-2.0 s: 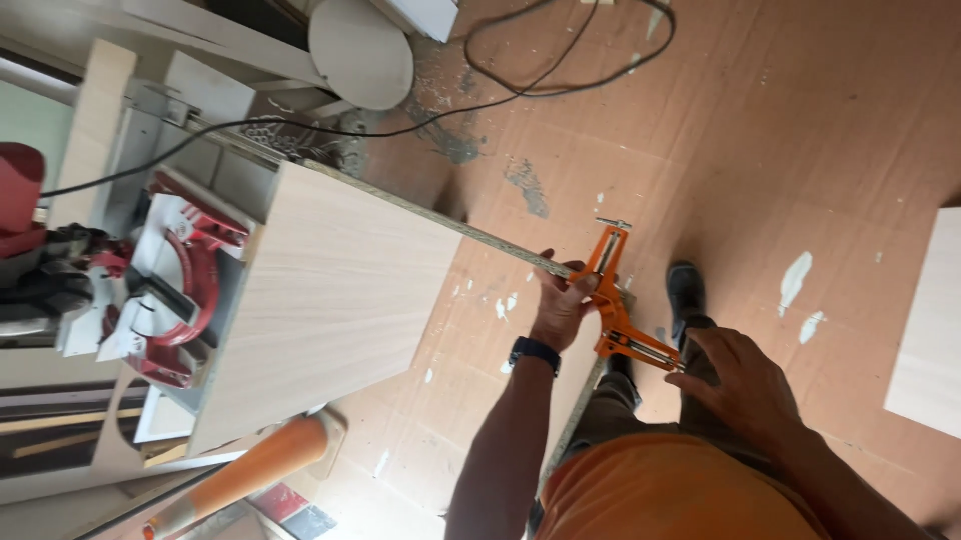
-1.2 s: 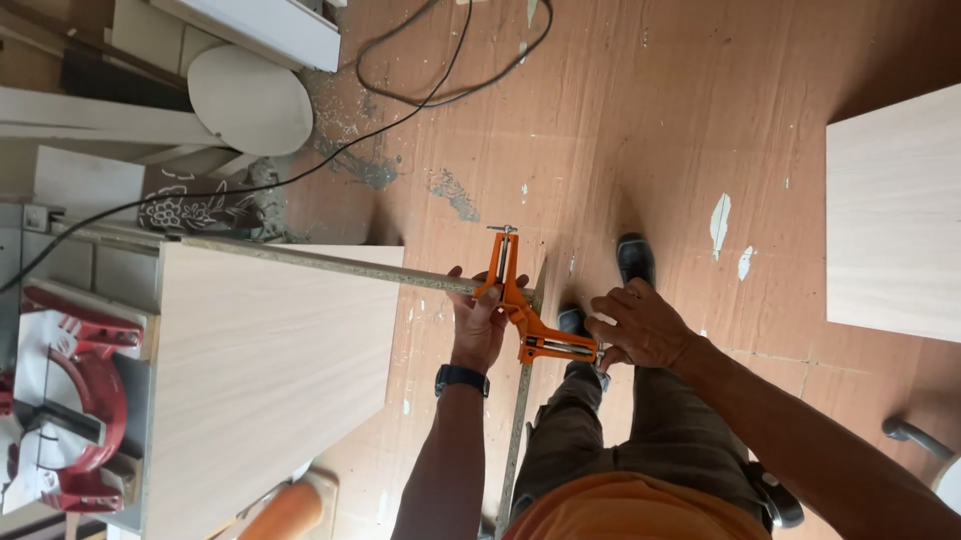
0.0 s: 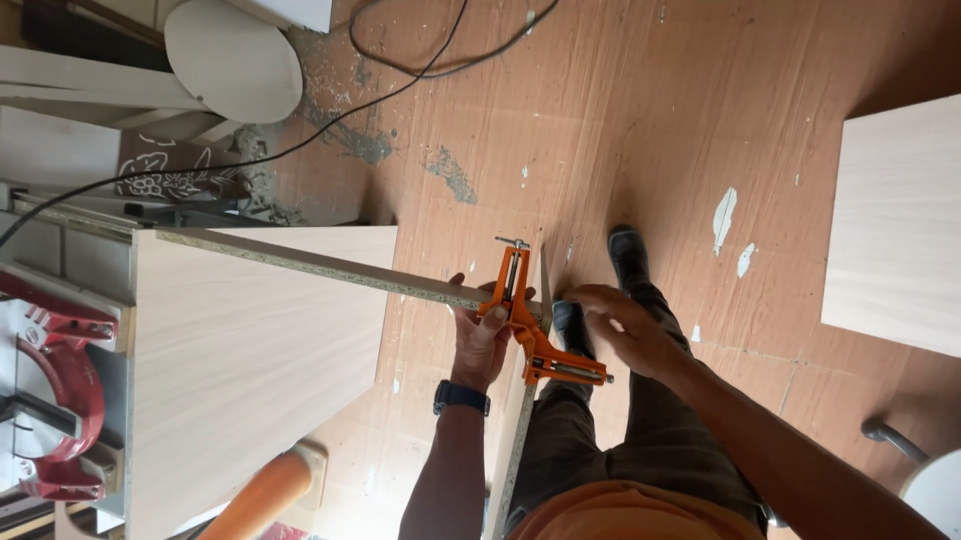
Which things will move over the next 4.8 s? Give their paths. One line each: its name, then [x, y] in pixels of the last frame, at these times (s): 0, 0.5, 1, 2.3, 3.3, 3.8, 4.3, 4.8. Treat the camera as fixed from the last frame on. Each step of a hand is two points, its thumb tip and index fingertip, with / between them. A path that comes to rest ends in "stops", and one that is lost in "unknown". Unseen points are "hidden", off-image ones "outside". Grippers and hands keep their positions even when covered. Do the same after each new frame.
light wood-grain chipboard panel: [342, 270] [350, 270] [349, 267] [339, 267] [345, 266] [322, 265] stops
light wood-grain chipboard panel: [515, 457] [515, 457] [515, 457] [515, 457] [515, 457] [494, 437] stops
left hand: [506, 308]/[465, 271] [515, 304]/[472, 268] [521, 297]/[508, 277] [521, 294]/[520, 298] [522, 303]/[525, 299] [534, 390]/[525, 349] [538, 384]/[523, 350] [543, 384]/[528, 350]
right hand: [595, 310]/[570, 290] [559, 323]/[544, 300] [552, 319]/[542, 299] [542, 331]/[531, 313] [556, 326]/[552, 304] [547, 389]/[542, 308] [547, 388]/[543, 307] [557, 384]/[543, 313]

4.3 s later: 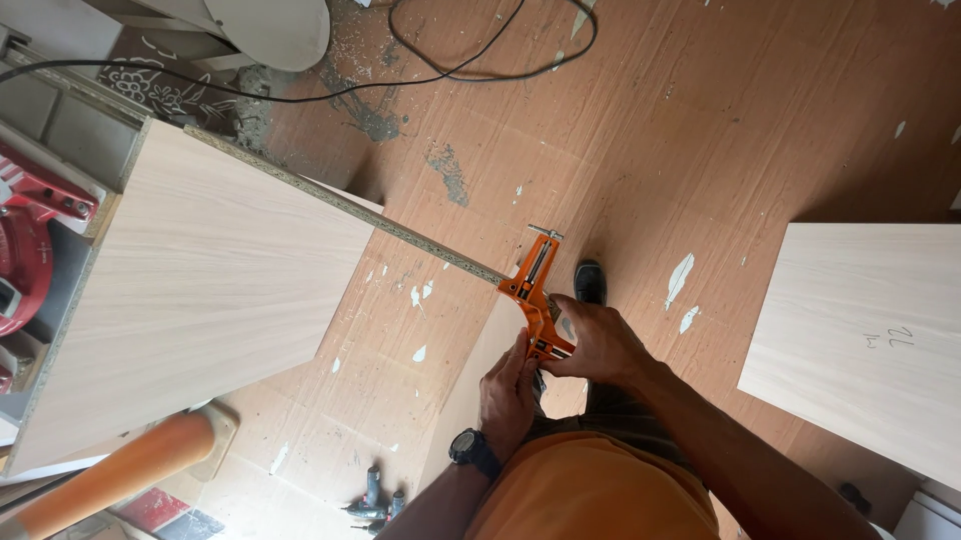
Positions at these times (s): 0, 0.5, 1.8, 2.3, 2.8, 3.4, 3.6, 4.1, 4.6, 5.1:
orange corner clamp: [535, 307] [538, 307] [485, 286] [496, 278] [495, 274] [485, 276] [480, 275] [492, 275] [484, 276] [481, 279]
light wood-grain chipboard panel: [468, 413] [471, 405] [405, 504] [424, 498] [422, 492] [408, 500] [400, 501] stops
left hand: [531, 361]/[524, 328] [535, 362]/[529, 328] [459, 386]/[460, 366] [474, 390]/[479, 369] [468, 393]/[477, 371] [463, 398]/[465, 367] [457, 398]/[458, 363] [474, 383]/[467, 366] [465, 389]/[465, 365] [464, 376]/[459, 361]
right hand: [539, 366]/[548, 296] [548, 364]/[548, 300] [495, 351]/[510, 298] [507, 350]/[525, 287] [504, 346]/[519, 276] [492, 351]/[508, 288] [486, 349]/[501, 288] [500, 349]/[508, 284] [493, 349]/[500, 292] [484, 350]/[497, 282]

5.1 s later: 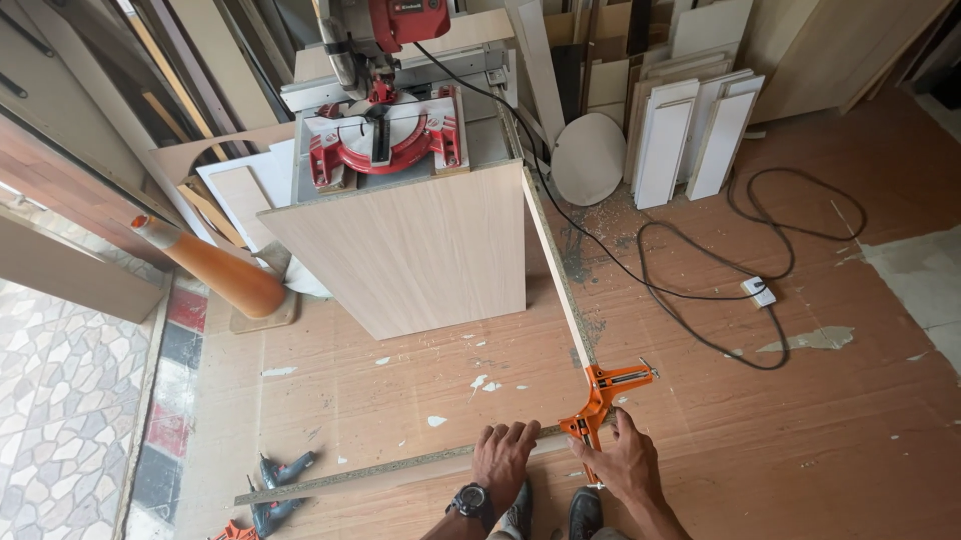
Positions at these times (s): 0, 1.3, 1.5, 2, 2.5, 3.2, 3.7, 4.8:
orange corner clamp: [598, 403] [607, 398] [607, 398] [607, 398] [607, 398] [607, 398] [607, 398] [635, 391]
light wood-grain chipboard panel: [559, 273] [559, 273] [559, 273] [559, 273] [559, 273] [559, 273] [572, 278] [584, 275]
light wood-grain chipboard panel: [408, 467] [465, 437] stops
left hand: [525, 445]/[534, 432] outside [648, 504]/[653, 514] [634, 400]/[629, 427] [629, 391]/[642, 402] [620, 395]/[617, 409] [626, 403]/[621, 408] [675, 366]/[658, 342]
right hand: [569, 439]/[612, 414] [874, 423]/[861, 414] [803, 369]/[793, 372] [732, 296]/[743, 305] [650, 235]/[658, 239] [602, 280]/[575, 284] [617, 317]/[603, 330] [615, 366]/[611, 372]

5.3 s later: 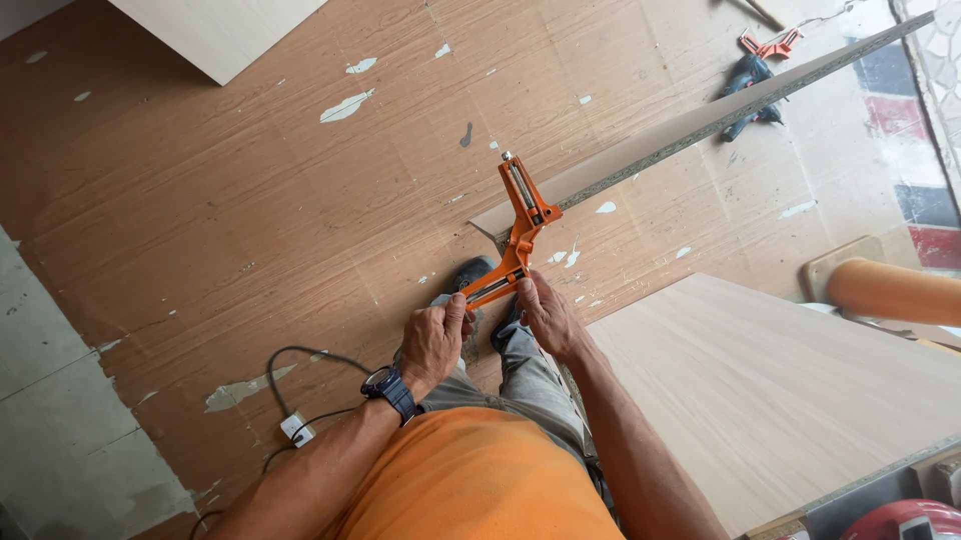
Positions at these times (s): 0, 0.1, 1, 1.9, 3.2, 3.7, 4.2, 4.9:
light wood-grain chipboard panel: [577, 393] [579, 391] [572, 391] [571, 407] outside stops
left hand: [457, 293]/[472, 325] [460, 293]/[473, 326] [468, 293]/[470, 335] [454, 313]/[470, 313] unknown
right hand: [524, 277]/[510, 283] [523, 279]/[511, 281] [522, 279]/[508, 279] [535, 305]/[531, 316] unknown

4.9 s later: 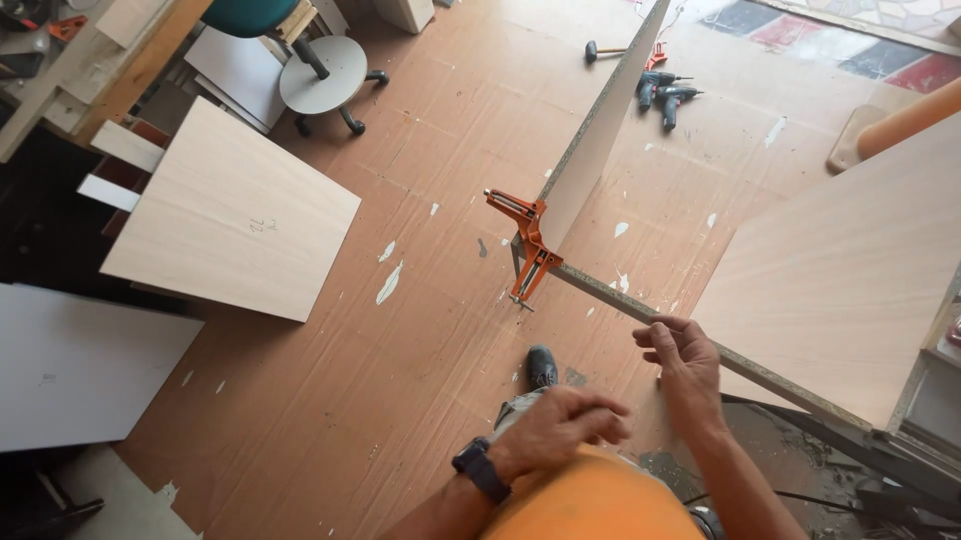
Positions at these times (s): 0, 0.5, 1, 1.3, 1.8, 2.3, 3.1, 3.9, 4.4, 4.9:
light wood-grain chipboard panel: [713, 349] [654, 310] [632, 308] [637, 307] [634, 304] [635, 305] [638, 309] stops
left hand: [612, 415]/[630, 409] [506, 286]/[523, 311] [503, 287]/[525, 315] [501, 288]/[525, 312] [499, 287]/[531, 312] [503, 295]/[534, 310] [522, 291]/[509, 304] [507, 301]/[507, 300] [496, 290]/[526, 311] [511, 291]/[506, 281]
right hand: [658, 331]/[650, 326] [622, 310]/[636, 291] [602, 310]/[603, 298] stops

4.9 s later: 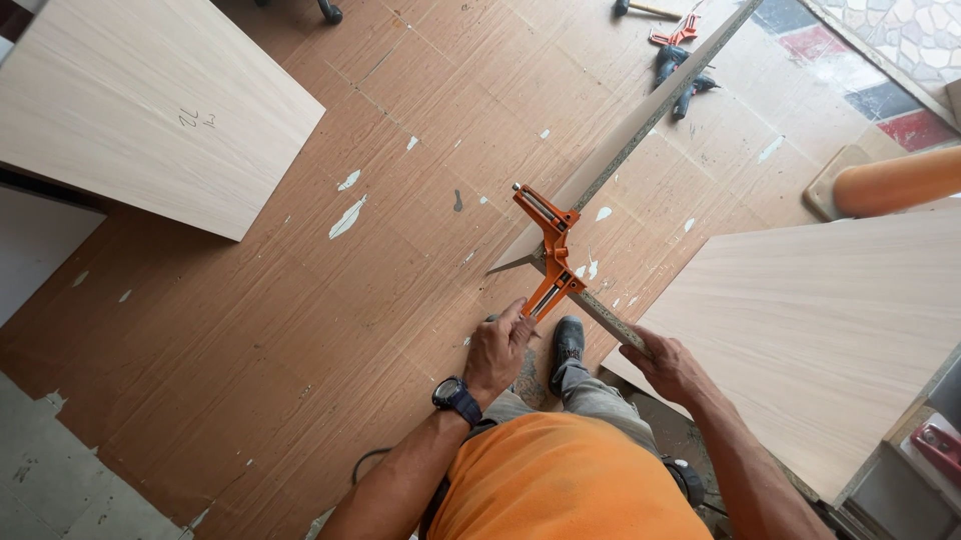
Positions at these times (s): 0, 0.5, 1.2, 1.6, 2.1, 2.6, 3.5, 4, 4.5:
orange corner clamp: [554, 247] [556, 250] [564, 258] [564, 258] [631, 337] [649, 295] [721, 276] [722, 308] [702, 320]
light wood-grain chipboard panel: [664, 368] [670, 368] [664, 383] [730, 394] [749, 356] [788, 336] [742, 515] outside outside
light wood-grain chipboard panel: [656, 110] [656, 110] [656, 110] [656, 110] [697, 214] [702, 182] [726, 116] [707, 121] [690, 139]
left hand: [534, 321]/[524, 299] [513, 307]/[511, 294] [517, 343]/[520, 335] [622, 381]/[567, 329] [634, 381]/[652, 309] [679, 345]/[690, 253] [797, 326]/[786, 235] [790, 362]/[789, 325] [770, 375]/[761, 349]
right hand: [620, 351]/[617, 330] [623, 351]/[618, 330] [609, 358]/[601, 348] [634, 352]/[631, 296] [650, 345]/[656, 338] [675, 308]/[682, 308] [740, 537]/[732, 518] outside outside/[734, 537]

